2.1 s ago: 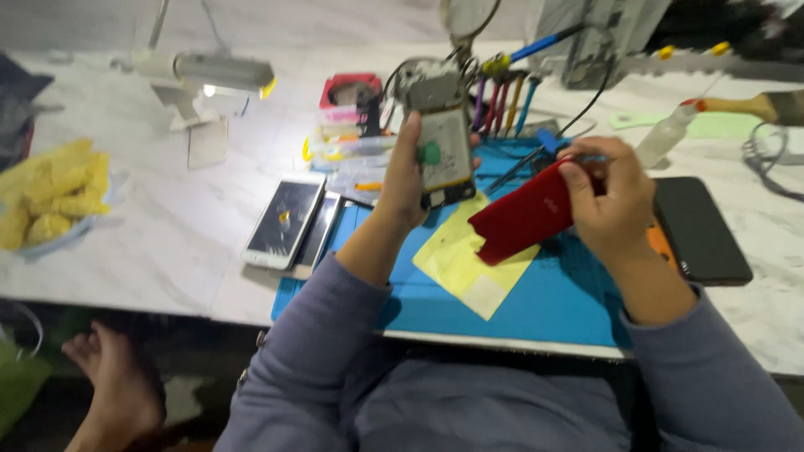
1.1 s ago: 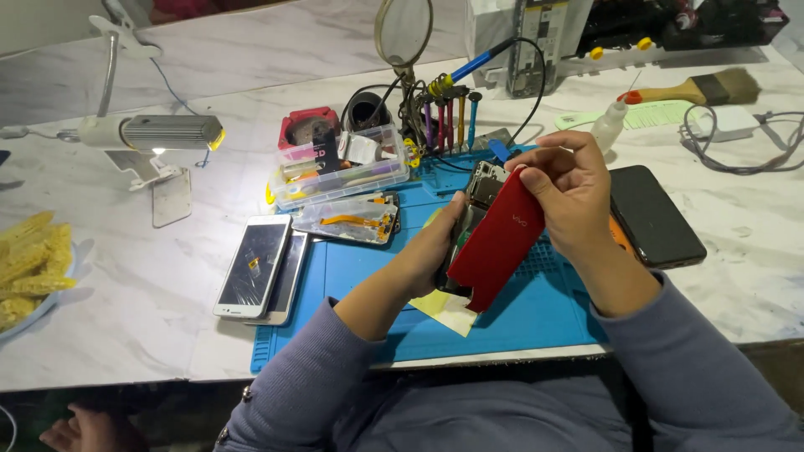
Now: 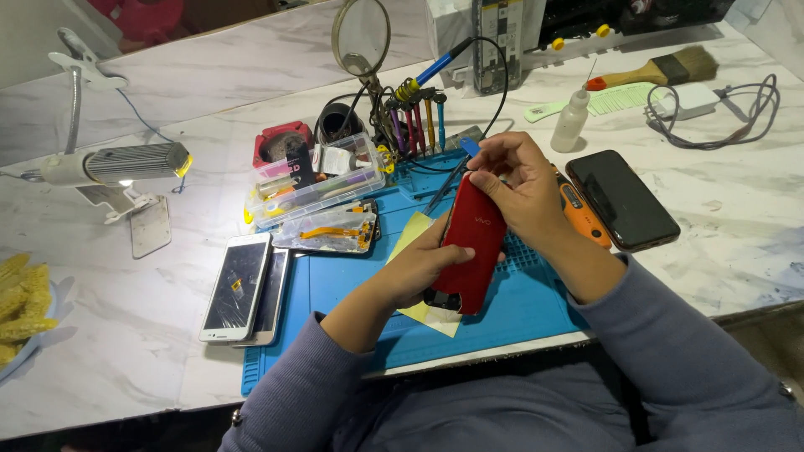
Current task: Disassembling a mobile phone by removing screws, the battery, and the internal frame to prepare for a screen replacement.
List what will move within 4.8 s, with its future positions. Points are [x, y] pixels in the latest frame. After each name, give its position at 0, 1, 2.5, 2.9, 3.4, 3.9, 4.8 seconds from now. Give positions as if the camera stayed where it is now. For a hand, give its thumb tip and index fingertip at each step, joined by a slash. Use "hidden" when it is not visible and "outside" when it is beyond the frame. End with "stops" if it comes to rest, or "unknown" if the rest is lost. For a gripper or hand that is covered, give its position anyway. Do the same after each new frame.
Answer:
opened phone body: [455, 257] [458, 225] [448, 223] [447, 221] [452, 204] [423, 198] [411, 195]
red phone back cover: [472, 242] [458, 227] [448, 224] [447, 222] [452, 206] [421, 199] [409, 197]
left hand: [483, 257]/[489, 212] [455, 246]/[457, 226] [442, 219]/[440, 200] [443, 219]/[443, 200] [440, 226]/[440, 214] [434, 211]/[430, 203] [369, 175]/[359, 150]
right hand: [467, 173]/[479, 147] [462, 234]/[478, 248] [444, 239]/[490, 245] [445, 240]/[480, 246] [444, 241]/[476, 250] [446, 242]/[481, 247] [448, 229]/[453, 217]

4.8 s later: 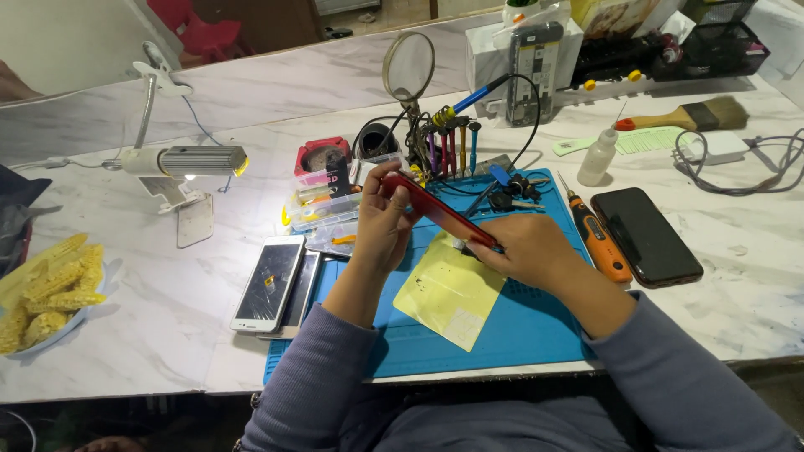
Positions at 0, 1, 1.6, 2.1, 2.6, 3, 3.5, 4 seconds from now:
opened phone body: [440, 211] [454, 238] [465, 247] [471, 251] [467, 248] [473, 251] [472, 248] [459, 235]
red phone back cover: [438, 212] [453, 238] [463, 247] [470, 251] [466, 248] [471, 251] [470, 248] [458, 236]
left hand: [404, 189]/[396, 165] [446, 225]/[441, 222] [476, 257]/[462, 245] [459, 233]/[457, 225] [468, 245]/[465, 236] [465, 240]/[463, 232] [446, 217]/[452, 216] [434, 202]/[440, 205]
right hand: [472, 246]/[478, 235] [464, 258]/[493, 273] [471, 264]/[502, 280] [469, 259]/[501, 273] [468, 258]/[496, 275] [469, 255]/[496, 272] [470, 255]/[498, 270] [473, 263]/[503, 274]

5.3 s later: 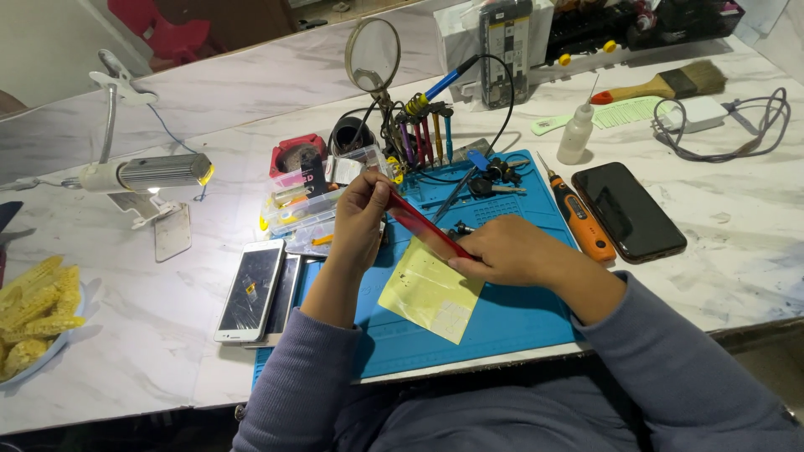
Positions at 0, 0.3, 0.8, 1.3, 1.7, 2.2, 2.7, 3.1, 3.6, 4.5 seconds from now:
opened phone body: [428, 225] [426, 225] [431, 222] [475, 243] [471, 208] [457, 226] [450, 239] [449, 242] [412, 220] [362, 227]
red phone back cover: [426, 227] [424, 228] [428, 224] [467, 246] [464, 209] [456, 231] [447, 241] [447, 244] [410, 223] [357, 234]
left hand: [387, 182]/[391, 186] [383, 182]/[389, 185] [381, 180]/[388, 174] [432, 238]/[436, 232] [418, 205]/[431, 206] [462, 239]/[465, 213] [464, 249]/[449, 210] [464, 242]/[446, 205] [398, 201]/[395, 184] [326, 180]/[344, 168]
right hand: [453, 260]/[486, 271] [449, 253]/[484, 269] [460, 238]/[484, 265] [517, 184]/[511, 238] [560, 185]/[503, 242] [467, 215]/[471, 241] [459, 245]/[484, 270] [462, 236]/[486, 266] [440, 267]/[474, 282] [477, 196]/[491, 216]

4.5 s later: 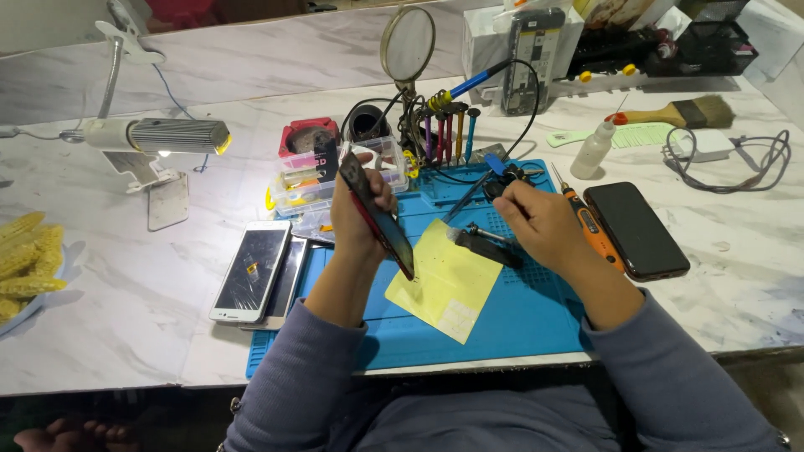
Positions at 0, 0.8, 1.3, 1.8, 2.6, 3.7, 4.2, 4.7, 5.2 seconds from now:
opened phone body: [378, 216] [367, 216] [403, 239] [482, 254] [500, 318] [501, 310] [502, 311] [502, 316] [530, 221]
clear plastic tool box: [320, 178] [320, 178] [320, 178] [320, 178] [337, 174] [308, 172] [262, 188] stops
left hand: [348, 164]/[367, 154] [332, 158]/[363, 163] [360, 169]/[389, 200] [428, 186]/[432, 190] [365, 200]/[367, 183] [311, 197]/[312, 181] [273, 187]/[280, 181] [292, 200]/[274, 180] [412, 251]/[418, 253]
right hand: [500, 198]/[510, 219] [473, 262]/[479, 243] [456, 244]/[450, 210] [489, 230]/[469, 242] [490, 269]/[492, 280] [495, 263]/[501, 280] [495, 261]/[506, 280] [483, 275]/[510, 285] [544, 185]/[559, 204]

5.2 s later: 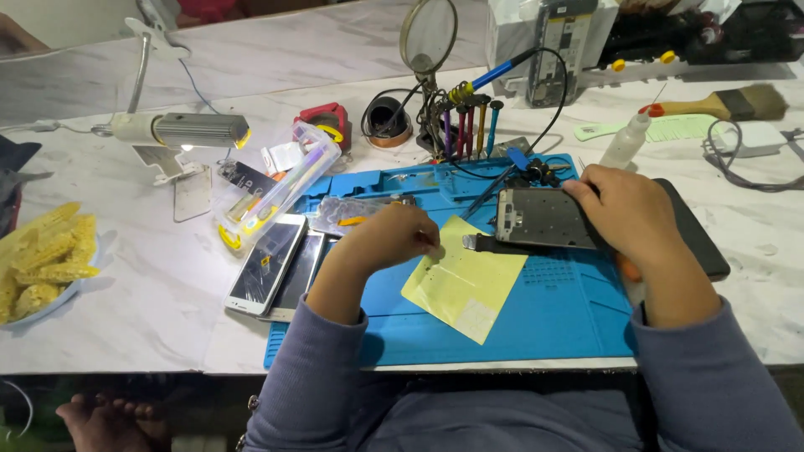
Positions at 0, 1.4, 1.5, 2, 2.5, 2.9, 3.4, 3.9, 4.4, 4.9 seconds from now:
opened phone body: [553, 218] [545, 239] [545, 239] [545, 241] [545, 242] [545, 243] [545, 245] stops
small blue compartment lid: [362, 183] [362, 183] [362, 183] [362, 183] [372, 171] [371, 167] [373, 170] [369, 152] stops
left hand: [428, 247]/[435, 249] [427, 270]/[440, 266] [422, 264]/[429, 262] [370, 208]/[375, 196] [361, 183]/[363, 172] [360, 191]/[366, 186] [364, 180]/[369, 171] [361, 176]/[371, 164] [408, 182]/[414, 182] [442, 185]/[449, 186]
right hand: [569, 181]/[584, 201] [554, 201]/[570, 220] [554, 202]/[570, 221] [553, 203]/[570, 222] [554, 204]/[572, 224] [555, 204]/[574, 224] [554, 206]/[573, 223] [556, 208]/[573, 224] [556, 210]/[562, 220] [556, 211]/[561, 218]

